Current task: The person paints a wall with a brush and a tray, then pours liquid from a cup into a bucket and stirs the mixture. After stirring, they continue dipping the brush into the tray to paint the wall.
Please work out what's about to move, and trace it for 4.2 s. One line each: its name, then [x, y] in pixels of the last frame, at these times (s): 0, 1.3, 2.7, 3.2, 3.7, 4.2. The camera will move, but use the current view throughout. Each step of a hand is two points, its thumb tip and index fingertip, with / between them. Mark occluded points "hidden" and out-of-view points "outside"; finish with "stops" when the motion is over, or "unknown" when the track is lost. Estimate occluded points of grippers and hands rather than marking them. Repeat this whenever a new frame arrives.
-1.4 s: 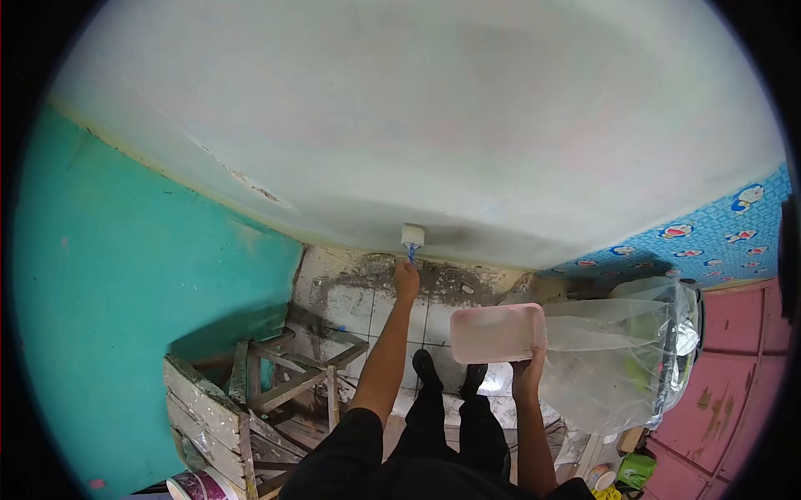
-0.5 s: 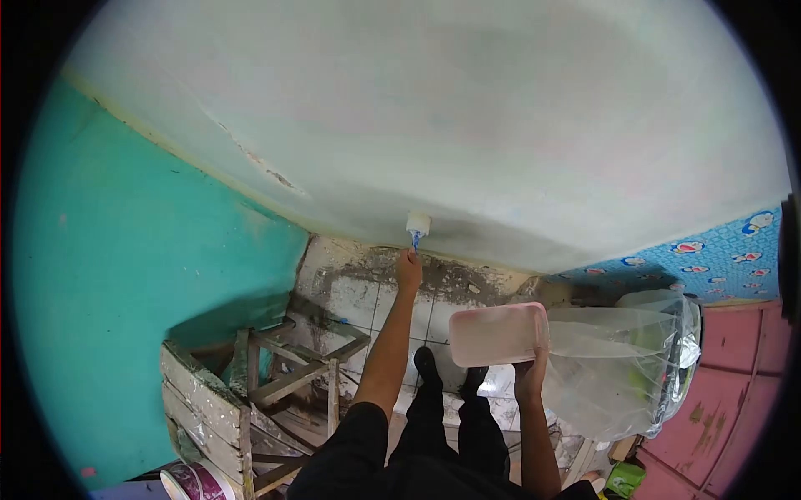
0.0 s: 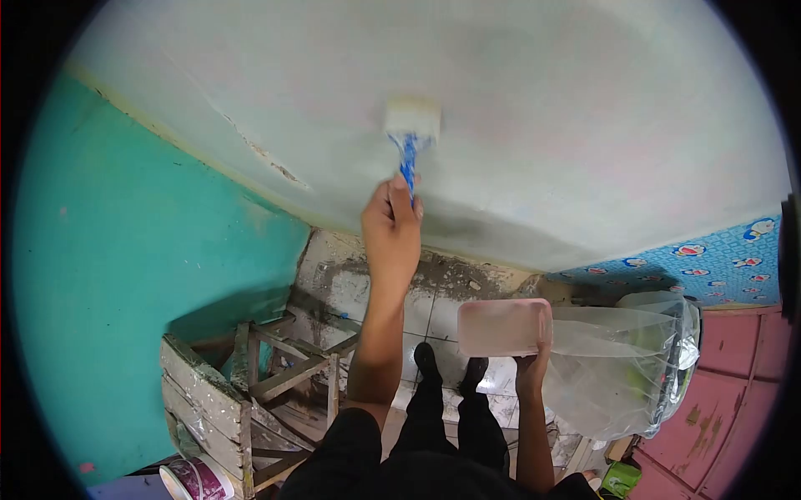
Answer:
paintbrush with blue handle: [411, 145] [447, 224] [440, 282] [508, 402] [552, 418] [563, 406]
pink plastic paint tray: [504, 327] [510, 322] [514, 338] [509, 355] [529, 373] [543, 379]
left hand: [398, 176]/[420, 185] [444, 240]/[446, 244] [425, 307]/[425, 309] [497, 401]/[484, 391] [568, 410]/[545, 406] [578, 400]/[557, 395]
right hand: [542, 340]/[538, 325] [542, 331]/[541, 320] [550, 346]/[542, 333] [556, 361]/[541, 344] [572, 378]/[555, 358] [583, 384]/[569, 364]

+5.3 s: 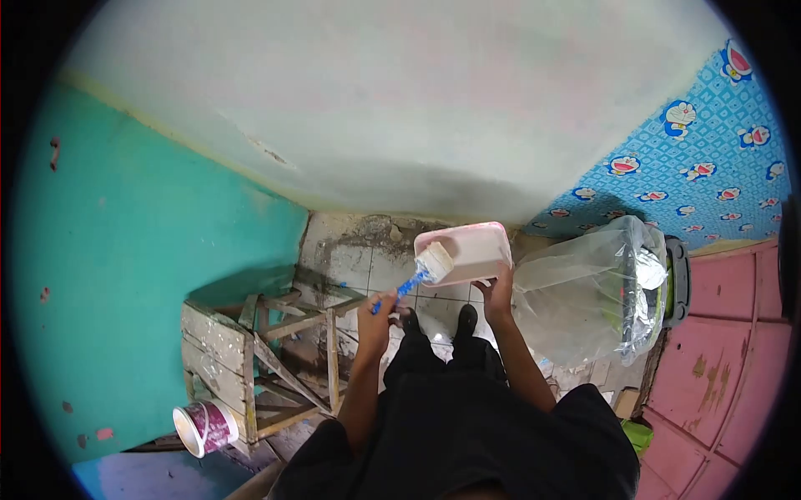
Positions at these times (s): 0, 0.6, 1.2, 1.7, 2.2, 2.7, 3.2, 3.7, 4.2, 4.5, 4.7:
paintbrush with blue handle: [419, 275] [401, 228] [423, 206] [426, 207] [399, 170] [432, 209] [430, 214] [397, 183] [418, 219] [412, 204] [400, 187]
left hand: [392, 293]/[399, 297] [392, 242]/[395, 252] [423, 215]/[425, 219] [422, 212]/[426, 219] [398, 186]/[403, 188] [432, 217]/[434, 222] [425, 217]/[429, 226] [397, 197]/[402, 202] [416, 225]/[416, 230] [409, 210]/[411, 218] [396, 200]/[402, 206]
right hand: [501, 261]/[495, 253] [486, 261]/[490, 255] [486, 263]/[489, 258] [489, 271]/[491, 267] [494, 266]/[491, 262] [492, 269]/[493, 266] [489, 265]/[487, 261] [478, 262]/[477, 259] [480, 270]/[480, 266] [486, 268]/[485, 264] [484, 265]/[482, 260]

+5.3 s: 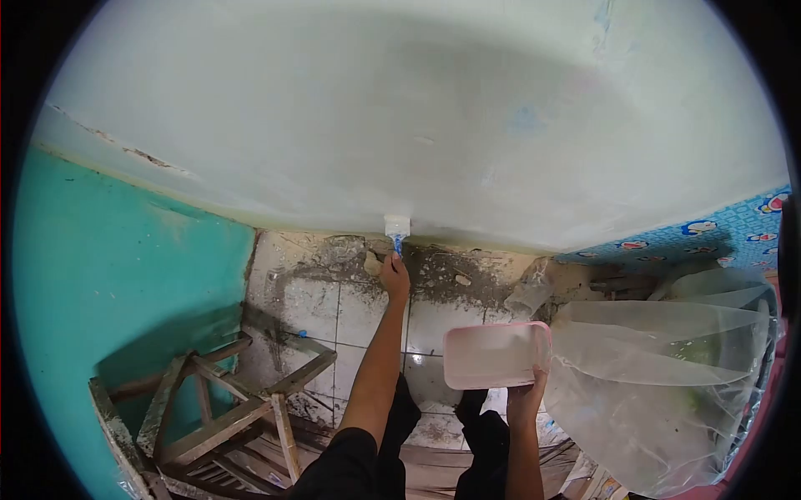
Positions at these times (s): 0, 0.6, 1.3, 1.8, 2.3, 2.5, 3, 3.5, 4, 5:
paintbrush with blue handle: [397, 237] [374, 211] [422, 246] [393, 179] [433, 248] [437, 243] [333, 108] [389, 229] [324, 171] hidden
pink plastic paint tray: [497, 356] [514, 355] [510, 367] [533, 376] [532, 373] [539, 376] [548, 383] [509, 393] [507, 393] outside
left hand: [396, 254]/[397, 261] [364, 244]/[380, 255] [417, 255]/[420, 261] [388, 230]/[411, 236] [432, 261]/[432, 270] [431, 252]/[436, 263] [314, 194]/[362, 218] [386, 248]/[390, 261] [308, 215]/[334, 230] unknown
right hand: [537, 366]/[533, 350] [557, 370]/[548, 352] [549, 380]/[543, 364] [578, 387]/[569, 367] [573, 382]/[566, 366] [578, 387]/[572, 369] [604, 388]/[590, 364] [564, 398]/[554, 376] [572, 402]/[561, 371] outside/[600, 440]

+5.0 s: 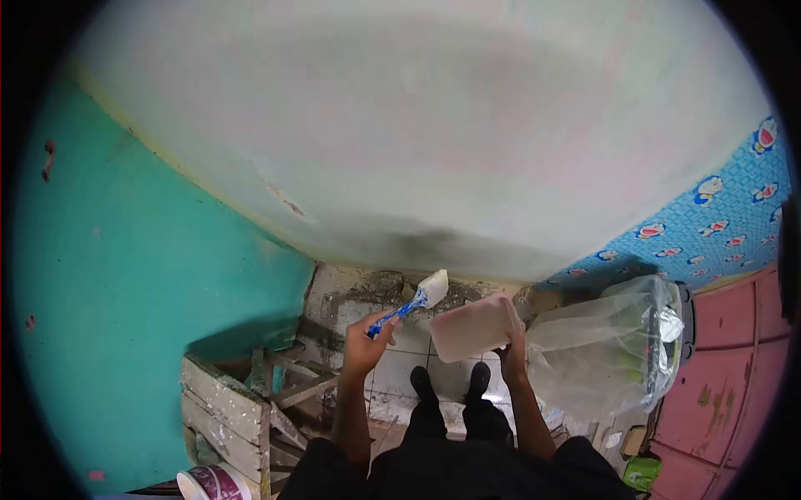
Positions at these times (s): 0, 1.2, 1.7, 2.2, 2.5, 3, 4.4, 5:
paintbrush with blue handle: [416, 302] [337, 377] [340, 379] [328, 367] [346, 368] [385, 319] [423, 269] [404, 220]
pink plastic paint tray: [476, 329] [376, 373] [372, 374] [393, 362] [407, 353] [441, 316] [470, 331] [467, 339]
left hand: [392, 322]/[394, 316] [346, 374]/[332, 373] [350, 378]/[343, 371] [293, 360]/[306, 365] [316, 377]/[325, 382] [370, 335]/[373, 345] [419, 272]/[423, 281] [400, 242]/[408, 247]
right hand: [510, 328]/[510, 313] [411, 381]/[412, 361] [408, 383]/[407, 365] [433, 375]/[430, 359] [448, 369]/[445, 353] [471, 326]/[470, 318] [492, 335]/[491, 330] [494, 342]/[491, 334]

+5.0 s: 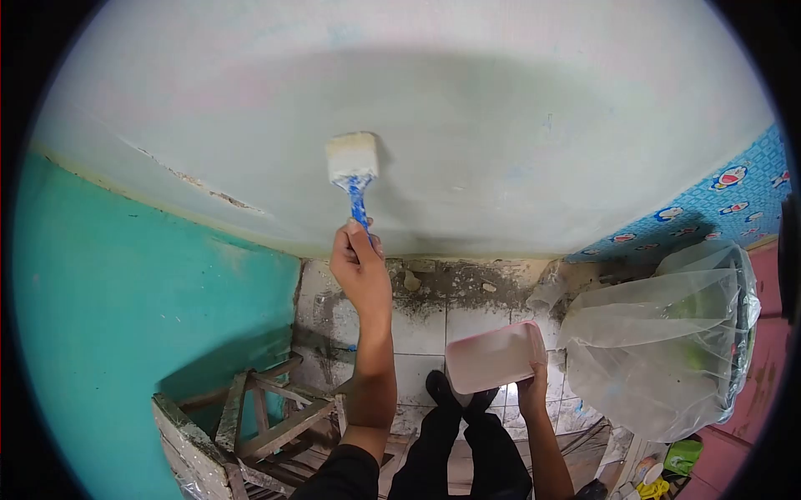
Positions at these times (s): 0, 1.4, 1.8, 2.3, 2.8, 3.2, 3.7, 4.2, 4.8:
paintbrush with blue handle: [355, 182] [338, 190] [405, 232] [387, 213] [314, 133] [359, 201] [204, 35] [326, 169] outside
pink plastic paint tray: [494, 357] [477, 374] [488, 372] [522, 368] [497, 375] [529, 392] [588, 381] [605, 297] [631, 274]
left hand: [352, 224]/[372, 231] [333, 224]/[353, 230] [405, 253]/[410, 259] [377, 231]/[391, 243] [307, 180]/[332, 191] [349, 214]/[359, 230] [182, 94]/[222, 120] [310, 188]/[333, 217] [160, 29]/[198, 42]
right hand: [534, 361]/[528, 346] [514, 375]/[514, 354] [530, 373]/[525, 354] [564, 373]/[561, 355] [549, 378]/[541, 351] [595, 397]/[586, 361] [647, 396]/[626, 364] [680, 320]/[645, 279] [700, 284]/[664, 251]

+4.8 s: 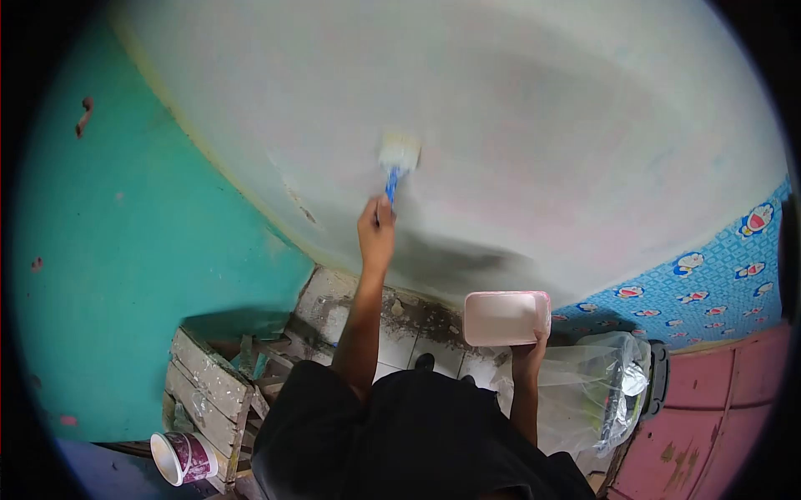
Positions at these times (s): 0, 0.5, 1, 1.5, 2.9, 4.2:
paintbrush with blue handle: [396, 171] [410, 249] [381, 165] [395, 274] [407, 280] [394, 271]
pink plastic paint tray: [507, 319] [521, 327] [504, 323] [482, 338] [455, 348] [450, 318]
left hand: [386, 197]/[395, 209] [402, 257]/[405, 271] [369, 195]/[381, 204] [391, 281]/[393, 293] [401, 289]/[405, 299] [374, 289]/[376, 289]
right hand: [539, 331]/[530, 315] [552, 340]/[544, 325] [536, 332]/[531, 317] [514, 345]/[509, 332] [485, 349]/[484, 338] [485, 323]/[481, 310]

